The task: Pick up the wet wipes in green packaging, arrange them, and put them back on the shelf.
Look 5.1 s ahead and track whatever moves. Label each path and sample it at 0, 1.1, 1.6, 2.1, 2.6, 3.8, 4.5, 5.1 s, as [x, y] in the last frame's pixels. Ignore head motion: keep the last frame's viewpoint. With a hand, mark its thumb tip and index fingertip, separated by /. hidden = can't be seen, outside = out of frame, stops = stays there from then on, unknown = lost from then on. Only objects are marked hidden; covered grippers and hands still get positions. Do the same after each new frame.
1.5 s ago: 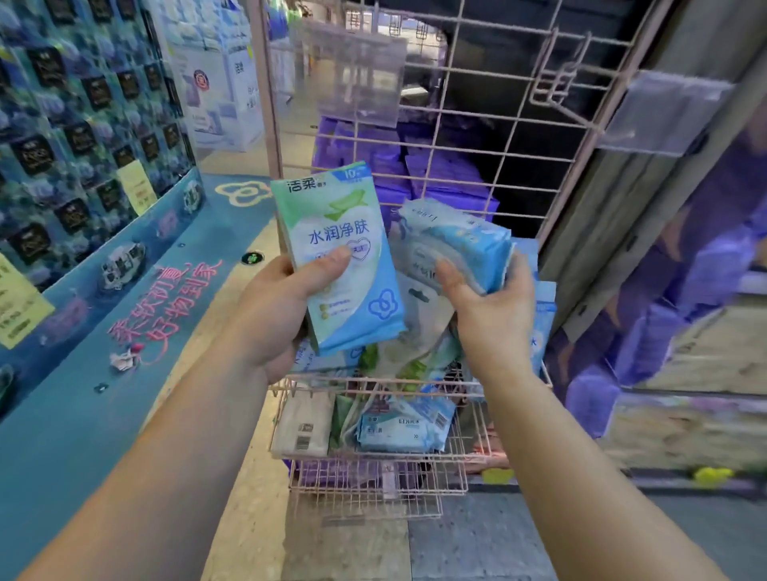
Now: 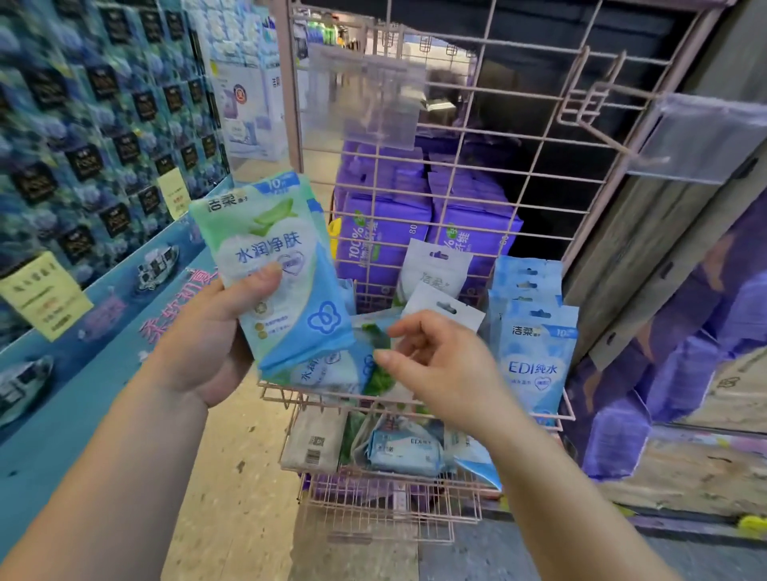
stack of green wet wipe packs: [276, 273] [246, 265] [232, 237] [230, 249] [247, 268] [271, 289] [309, 302] [315, 293]
green wet wipe pack: hidden hidden hidden hidden hidden hidden [423, 312] [373, 290]
stack of white wet wipe packs: [434, 300] [434, 300] [434, 300] [434, 300] [434, 300] [421, 312] [432, 289] [432, 289]
light blue soft wipe pack: [326, 365] [326, 365] [315, 328] [392, 274] [401, 490] [431, 443] stops
left hand: [284, 273]/[301, 252] [240, 263]/[283, 243] [223, 230]/[259, 219] [216, 238]/[251, 224] [237, 256]/[269, 242] [260, 297]/[300, 275] [313, 299]/[328, 287] [332, 271]/[354, 275]
right hand: [373, 353]/[382, 337] [372, 267]/[360, 269] [300, 344]/[294, 309] [432, 281]/[425, 267] [426, 501]/[422, 472] [399, 321]/[404, 310] [429, 215]/[439, 246] [372, 319]/[377, 299]

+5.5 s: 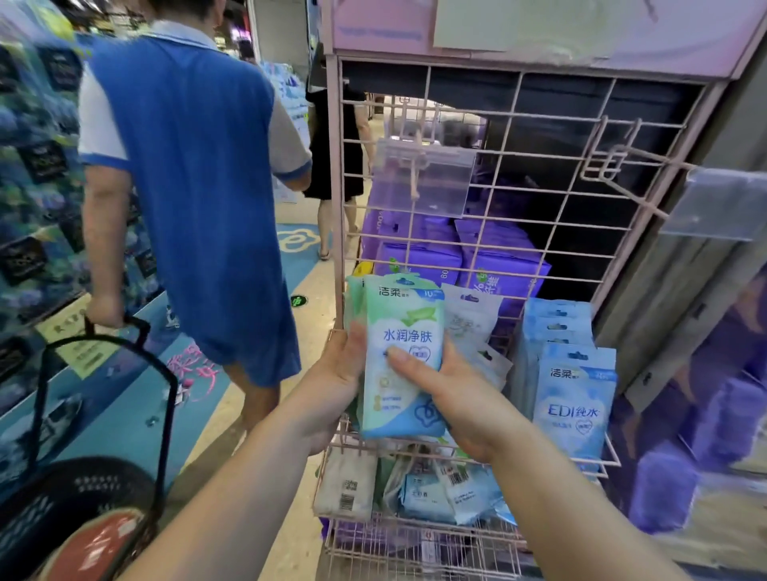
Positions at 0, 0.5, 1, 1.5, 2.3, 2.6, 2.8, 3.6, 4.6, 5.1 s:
stack of green wet wipe packs: [366, 341] [351, 322] [344, 321] [371, 341] [360, 350] [369, 359] [386, 348] [369, 347] [367, 360] [367, 360]
green wet wipe pack: [403, 357] [353, 328] [346, 328] [372, 345] [362, 354] [369, 367] [388, 361] [366, 371] [364, 378] [364, 378]
stack of white wet wipe packs: [473, 335] [460, 361] [456, 354] [455, 351] [466, 348] [472, 344] [472, 344] [472, 344] [472, 360] [471, 342]
left hand: [371, 321]/[385, 329] [356, 348]/[362, 310] [341, 353]/[364, 314] [377, 363]/[385, 327] [365, 376]/[364, 336] [364, 381]/[362, 333] [382, 380]/[361, 302] [356, 384]/[368, 319] [463, 395]/[451, 382] [469, 377]/[439, 327]
right hand: [389, 356]/[392, 327] [407, 343]/[401, 333] [417, 398]/[408, 372] [444, 361]/[426, 346] [432, 373]/[427, 352] [400, 341]/[404, 315] [372, 359]/[386, 313] [347, 347]/[394, 301] [517, 406]/[515, 381] [473, 376]/[472, 348]

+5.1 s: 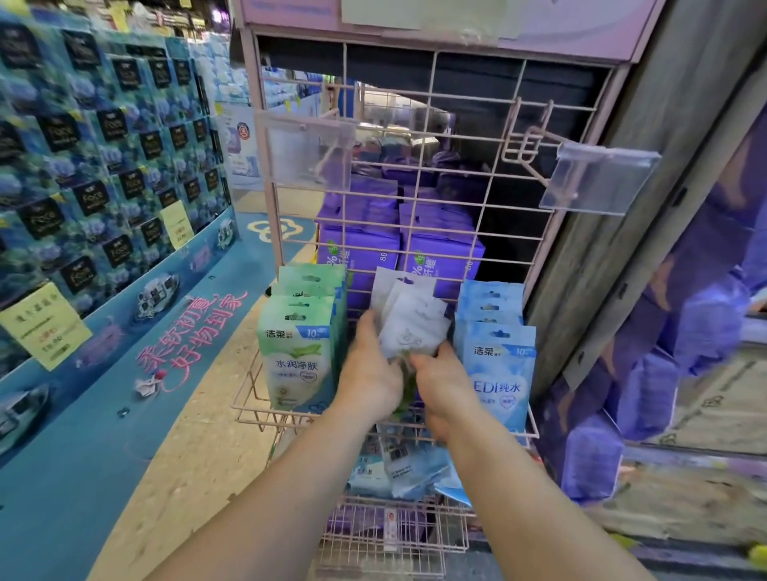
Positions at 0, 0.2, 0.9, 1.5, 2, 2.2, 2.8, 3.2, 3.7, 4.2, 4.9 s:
stack of white wet wipe packs: [407, 323] [398, 318] [405, 323] [405, 352] [405, 352] [405, 352] [405, 352] [405, 352] [405, 352] [405, 352] [414, 311]
white wet wipe pack with green leaves: [274, 461] [274, 461] [274, 461] [274, 461] [292, 459] [299, 457] [288, 472] [296, 508] [367, 395] [404, 354] [412, 356]
left hand: [403, 357]/[378, 309] [396, 344]/[382, 315] [418, 367]/[394, 334] [301, 461]/[306, 450] [283, 499]/[278, 455] [295, 505]/[295, 461] [255, 473]/[250, 492] [242, 486]/[248, 481] [358, 430]/[363, 399] [409, 384]/[393, 358] [404, 387]/[372, 324]
right hand: [406, 355]/[407, 329] [407, 343]/[427, 292] [400, 339]/[411, 324] [415, 425]/[408, 420] [332, 513]/[326, 516] [328, 492]/[330, 475] [323, 467]/[324, 466] [319, 509]/[319, 500] [424, 377]/[411, 377] [416, 383]/[425, 382] [413, 378]/[420, 343]

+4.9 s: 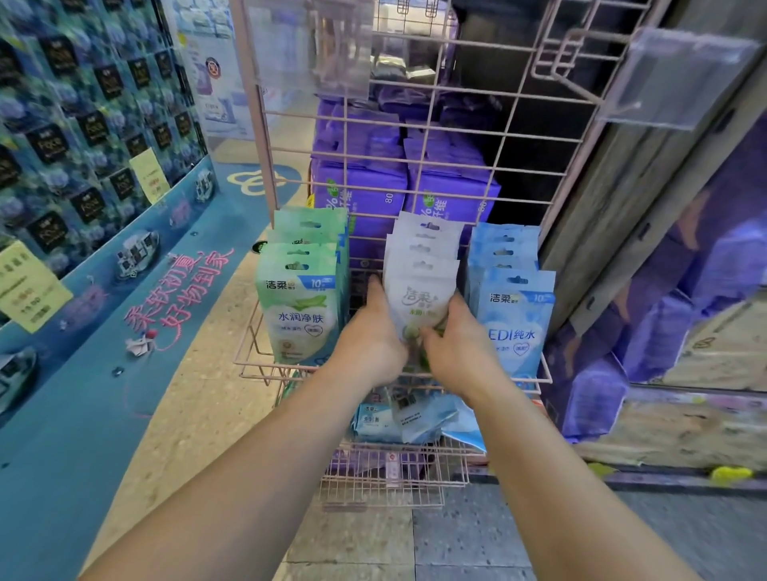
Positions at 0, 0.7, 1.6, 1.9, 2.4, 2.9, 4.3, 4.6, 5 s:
white wet wipe pack with green leaves: [419, 305] [421, 321] [421, 321] [421, 321] hidden hidden hidden hidden hidden
white wet wipe pack with green leaves: hidden [327, 399] [324, 401] [320, 428] [428, 290] [424, 296] [417, 318] stops
green wet wipe pack: hidden hidden hidden hidden hidden hidden [342, 393] [323, 387] [311, 440]
left hand: [413, 337]/[377, 273] [361, 420]/[352, 400] [307, 402]/[317, 386] [307, 410]/[327, 408] [400, 337]/[402, 307] [413, 344]/[384, 307] [320, 390]/[314, 377] [325, 380]/[319, 365] [310, 413]/[306, 423]
right hand: [424, 327]/[429, 292] [388, 435]/[386, 416] [369, 441]/[364, 427] [324, 474]/[326, 400] [426, 319]/[435, 306] [425, 331]/[441, 323] [368, 482]/[362, 480] [360, 458]/[354, 457] [324, 461]/[324, 384]

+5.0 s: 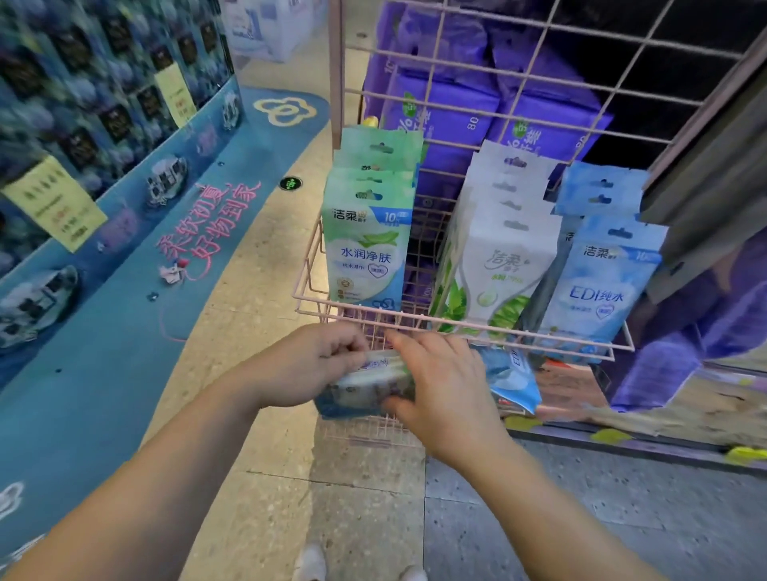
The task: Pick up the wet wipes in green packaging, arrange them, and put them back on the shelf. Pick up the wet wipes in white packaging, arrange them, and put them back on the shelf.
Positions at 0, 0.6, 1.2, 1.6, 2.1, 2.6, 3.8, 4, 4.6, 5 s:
green wet wipe pack: [366, 383] [391, 285] [363, 254] [360, 259] [361, 266] stops
light blue soft wipe pack: [469, 366] [469, 366] [469, 366] [469, 366] [469, 366] [474, 369] [380, 399] [365, 395] [409, 430] [397, 416]
left hand: [365, 356]/[362, 366] [375, 307]/[381, 277] [365, 267]/[348, 205] [368, 271]/[335, 226] [384, 347]/[384, 348] [458, 350]/[443, 350] [358, 372]/[373, 413] [351, 388]/[369, 361] [392, 411]/[392, 394] [379, 398]/[381, 388]
right hand: [380, 405]/[382, 329] [420, 281]/[420, 270] [391, 263]/[388, 241] [448, 287]/[450, 259] [542, 336]/[543, 334] [491, 362]/[493, 354] [382, 432]/[398, 383] [387, 435]/[391, 385] [429, 429]/[422, 403] [425, 408]/[421, 389]

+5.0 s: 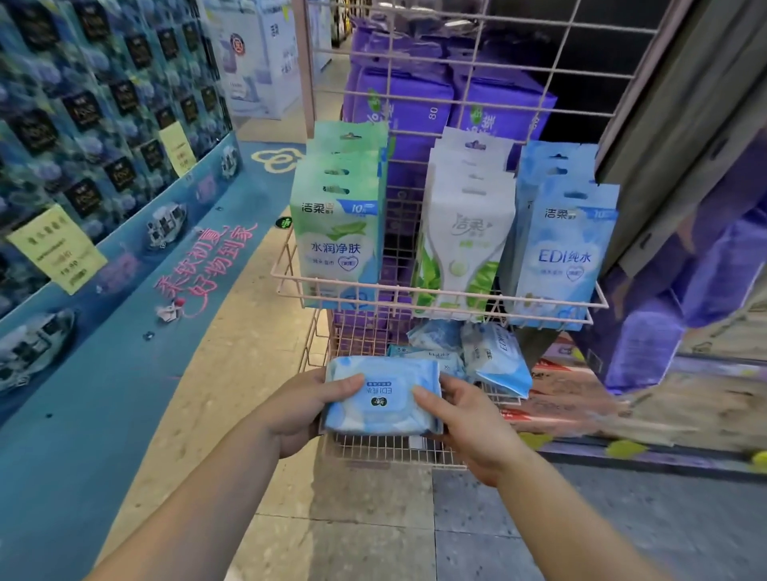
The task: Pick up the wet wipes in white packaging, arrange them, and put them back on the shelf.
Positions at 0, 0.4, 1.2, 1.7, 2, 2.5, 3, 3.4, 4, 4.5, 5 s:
light blue soft wipe pack: [497, 357] [497, 357] [497, 357] [497, 357] [497, 357] [497, 357] [497, 357] [497, 357] [484, 352] [467, 367] [418, 393]
light blue soft wipe pack: [382, 395] [391, 358] [375, 324] [367, 321] stops
light blue EDI wipe pack with lid: [425, 359] [425, 359] [425, 359] [405, 367] [375, 352] [355, 352] [351, 346] [353, 357] [366, 358] [361, 354] [361, 354]
left hand: [365, 380]/[368, 377] [366, 354]/[382, 362] [367, 315]/[354, 299] [343, 331]/[332, 304] [356, 369]/[351, 321] [336, 367]/[344, 328] [331, 353]/[334, 323] [338, 361]/[323, 354] [349, 362]/[334, 353] [400, 371]/[388, 351] [390, 391]/[403, 368]
right hand: [412, 387]/[408, 374] [398, 374]/[414, 356] [426, 379]/[431, 348] [412, 376]/[434, 341] [380, 351]/[400, 319] [378, 329]/[381, 337] [377, 345]/[387, 341] [384, 373]/[382, 368] [469, 380]/[501, 338] [485, 370]/[478, 364] [441, 426]/[430, 382]

